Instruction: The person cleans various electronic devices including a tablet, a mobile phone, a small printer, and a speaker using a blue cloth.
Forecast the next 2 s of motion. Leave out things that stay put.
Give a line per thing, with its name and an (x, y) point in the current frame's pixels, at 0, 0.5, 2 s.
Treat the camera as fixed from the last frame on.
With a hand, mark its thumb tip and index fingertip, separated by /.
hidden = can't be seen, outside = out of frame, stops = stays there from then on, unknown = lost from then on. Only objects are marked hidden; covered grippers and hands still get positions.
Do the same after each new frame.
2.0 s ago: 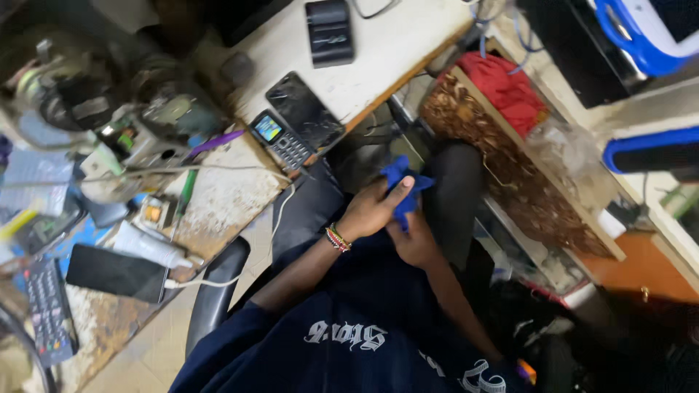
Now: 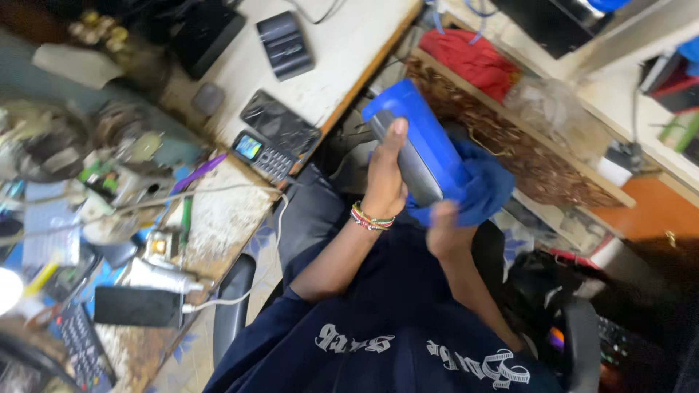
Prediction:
blue cloth: (481, 188) (418, 194) (397, 206)
blue and black cylindrical speaker: (415, 144) (403, 158) (372, 168)
left hand: (410, 119)/(419, 114) (411, 150)/(403, 140) (334, 136)/(357, 158)
right hand: (439, 202)/(460, 188) (417, 188)/(434, 130) (375, 199)/(376, 160)

